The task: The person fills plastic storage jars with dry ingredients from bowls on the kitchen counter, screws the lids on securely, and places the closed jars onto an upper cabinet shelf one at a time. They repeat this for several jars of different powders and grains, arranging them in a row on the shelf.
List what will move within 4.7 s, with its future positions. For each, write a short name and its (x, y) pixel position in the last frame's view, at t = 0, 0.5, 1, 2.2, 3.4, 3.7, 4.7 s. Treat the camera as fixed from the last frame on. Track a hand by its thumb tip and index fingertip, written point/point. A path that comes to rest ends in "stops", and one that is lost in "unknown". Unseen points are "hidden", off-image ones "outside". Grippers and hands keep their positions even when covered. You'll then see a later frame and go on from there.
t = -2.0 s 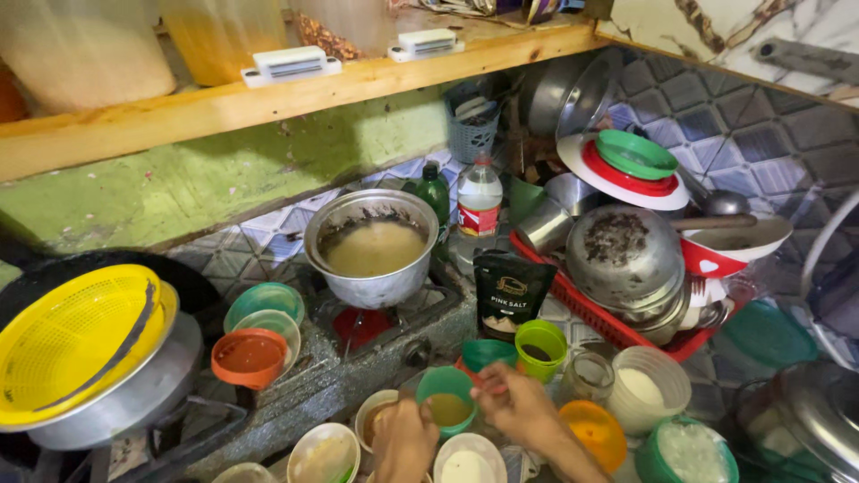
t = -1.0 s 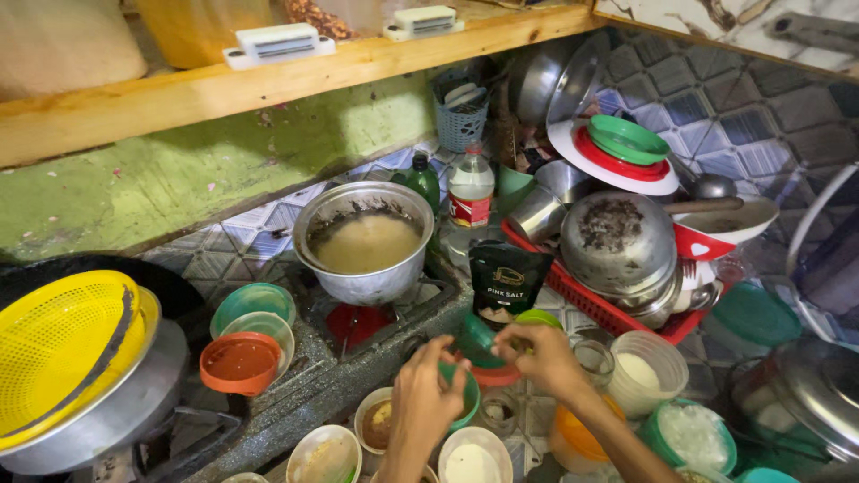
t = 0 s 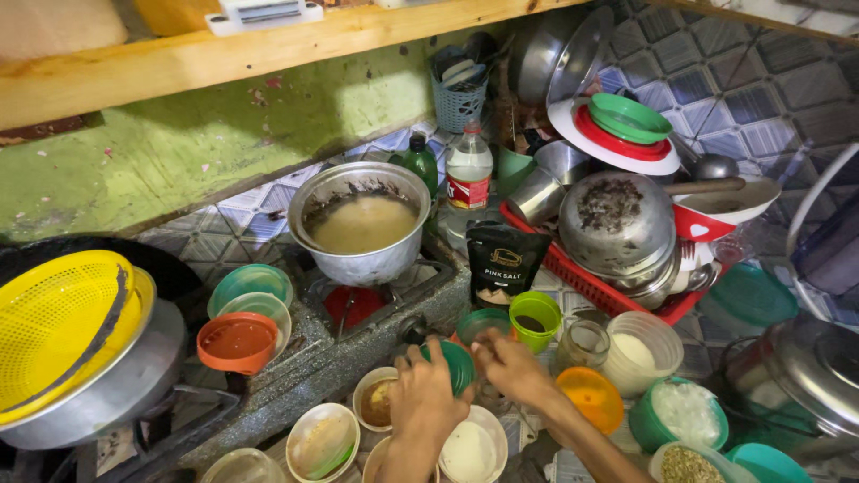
teal plastic jar with yellowish-brown powder: (454, 381) (453, 385) (457, 386) (507, 375) (511, 380) (510, 385) (513, 387)
dark green screw lid: (447, 366) (444, 368) (446, 369) (467, 367) (466, 378) (469, 382) (477, 386)
left hand: (467, 392)/(431, 341) (476, 397)/(434, 337) (471, 402)/(445, 337) (493, 364)/(454, 317) (484, 368)/(451, 333) (491, 380)/(453, 333) (499, 389)/(457, 337)
right hand: (476, 346)/(477, 340) (490, 329)/(476, 343) (495, 334)/(476, 348) (529, 329)/(491, 350) (537, 345)/(508, 343) (534, 347)/(503, 349) (536, 347)/(506, 356)

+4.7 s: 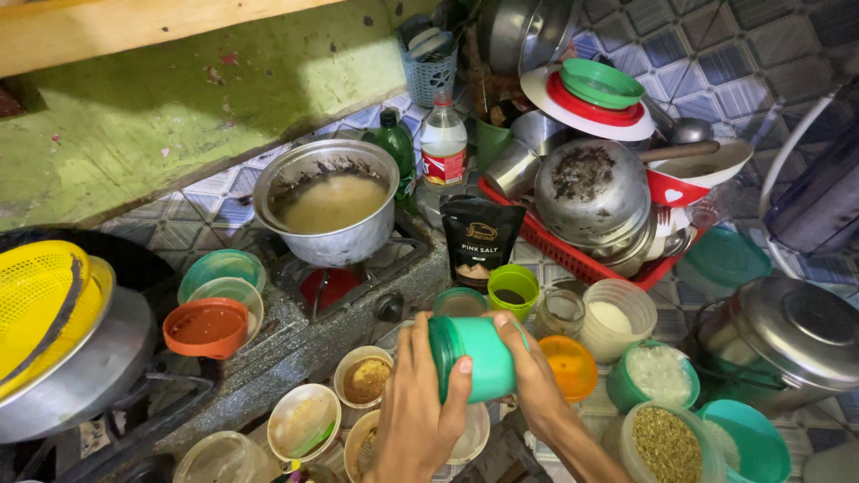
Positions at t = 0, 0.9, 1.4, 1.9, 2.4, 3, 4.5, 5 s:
teal plastic jar with yellowish-brown powder: (483, 358) (476, 359) (479, 364) (482, 368) (472, 366) (469, 365) outside outside
dark green screw lid: (444, 358) (435, 357) (439, 362) (438, 366) (434, 369) (427, 367) outside outside
left hand: (465, 360)/(424, 311) (462, 351)/(422, 294) (467, 357)/(429, 307) (381, 312)/(422, 337) (411, 329)/(426, 307) (462, 376)/(418, 313) unknown
right hand: (505, 317)/(478, 328) (499, 324)/(478, 334) (503, 327)/(478, 334) (497, 315)/(470, 344) (489, 317)/(468, 352) (480, 310)/(465, 349) outside outside

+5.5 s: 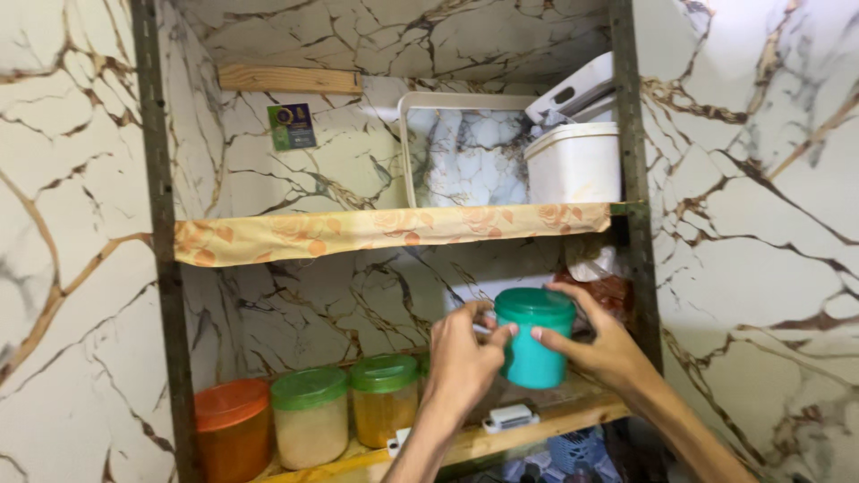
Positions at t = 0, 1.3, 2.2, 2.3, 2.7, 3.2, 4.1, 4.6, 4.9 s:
teal plastic jar with yellowish-brown powder: (536, 349) (290, 370) (278, 367) (278, 367) (237, 374) (237, 374) hidden hidden hidden
dark green screw lid: (534, 306) (288, 362) (279, 355) (278, 355) (239, 361) (239, 361) hidden hidden hidden
left hand: (509, 330)/(490, 311) (287, 348)/(271, 331) (258, 354)/(260, 337) (262, 355)/(261, 338) (351, 343)/(337, 338) outside outside outside outside
right hand: (541, 339)/(550, 293) (300, 354)/(302, 356) (292, 336)/(287, 356) (290, 332)/(290, 351) (378, 331)/(381, 324) outside outside outside outside

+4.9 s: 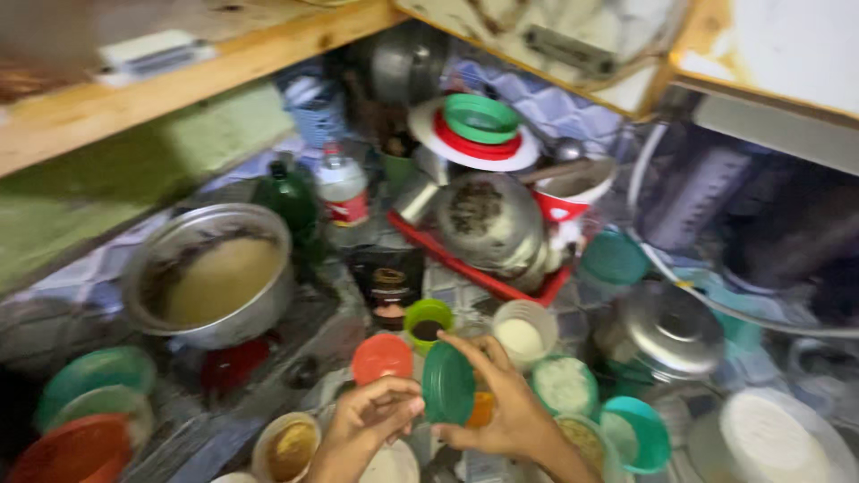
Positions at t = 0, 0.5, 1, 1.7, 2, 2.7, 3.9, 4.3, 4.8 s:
teal plastic jar with white powder: (634, 435) (634, 435) (631, 438) (671, 428) (572, 399) (487, 400) stops
dark green screw lid: (448, 385) (591, 451) (556, 440) (529, 382) (463, 350) (452, 358) (484, 376) stops
left hand: (414, 410)/(417, 398) (552, 450)/(547, 441) (553, 437)/(540, 435) (493, 389)/(500, 375) (426, 368)/(435, 355) (416, 370)/(430, 362) (510, 423)/(458, 339) (508, 432)/(456, 339) (507, 438)/(455, 341)
right hand: (439, 434)/(443, 333) outside/(606, 400) (667, 442)/(682, 441) (712, 431)/(719, 418) (616, 400)/(613, 387) (540, 367)/(543, 357) (517, 385)/(519, 368) (512, 380)/(519, 364) (502, 383)/(509, 358)

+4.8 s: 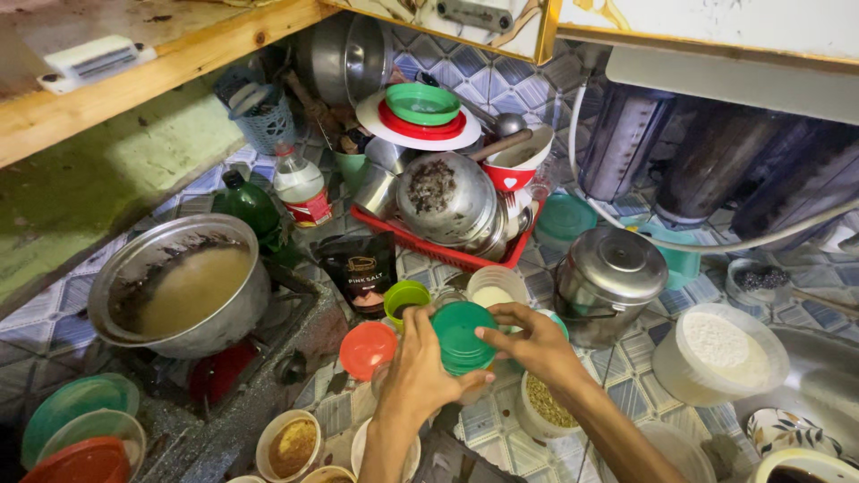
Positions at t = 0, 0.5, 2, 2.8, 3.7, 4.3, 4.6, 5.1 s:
teal plastic jar with white powder: (466, 349) (466, 345) (471, 344) (480, 393) (459, 399) (432, 396) (396, 397) (325, 327)
dark green screw lid: (463, 330) (463, 326) (469, 328) (444, 421) (424, 421) (395, 408) (354, 408) (264, 306)
left hand: (493, 378)/(434, 303) (482, 360)/(433, 294) (494, 382)/(450, 300) (389, 323)/(433, 356) (336, 344)/(388, 387) (390, 382)/(394, 343) (336, 400)/(350, 345) (327, 308)/(263, 247)
right hand: (482, 332)/(486, 312) (497, 319)/(484, 322) (489, 320)/(489, 320) (489, 345)/(463, 347) (483, 330)/(441, 347) (456, 321)/(430, 338) (424, 318)/(404, 337) (365, 306)/(350, 261)

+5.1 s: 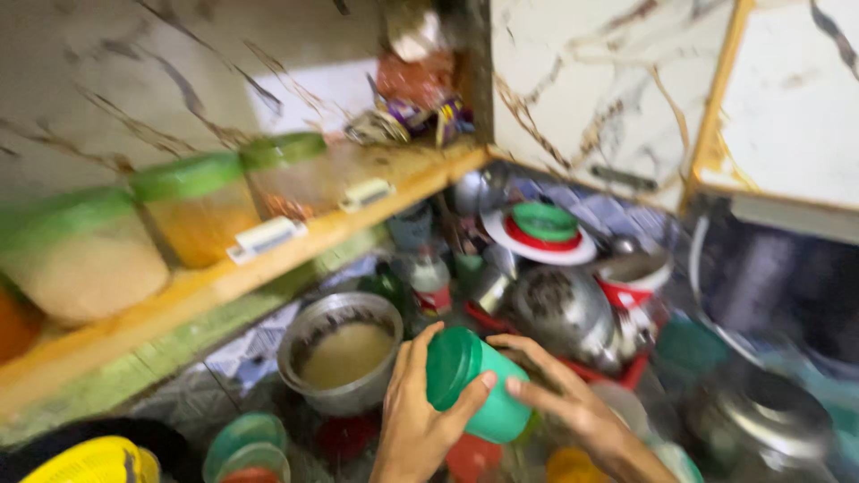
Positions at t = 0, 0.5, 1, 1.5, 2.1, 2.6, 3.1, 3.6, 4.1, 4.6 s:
teal plastic jar with white powder: (491, 394) (438, 166) (339, 68) (213, 86) (103, 168) (77, 191) (75, 189) (87, 186) stops
dark green screw lid: (452, 368) (386, 132) (315, 19) (181, 32) (74, 139) (62, 169) stops
left hand: (490, 380)/(438, 324) (415, 177)/(353, 152) (278, 52)/(253, 38) (11, 169)/outside outside outside outside (53, 139)/(26, 151) (307, 274)/(281, 256) (413, 379)/(403, 375)
right hand: (516, 385)/(495, 346) (428, 187)/(420, 104) (334, 98)/outside (186, 85)/(201, 41) (66, 168)/(92, 109) (42, 179)/(99, 161) (43, 177)/(70, 178) (146, 146)/(168, 120) (338, 261)/(330, 202) (469, 384)/(473, 364)

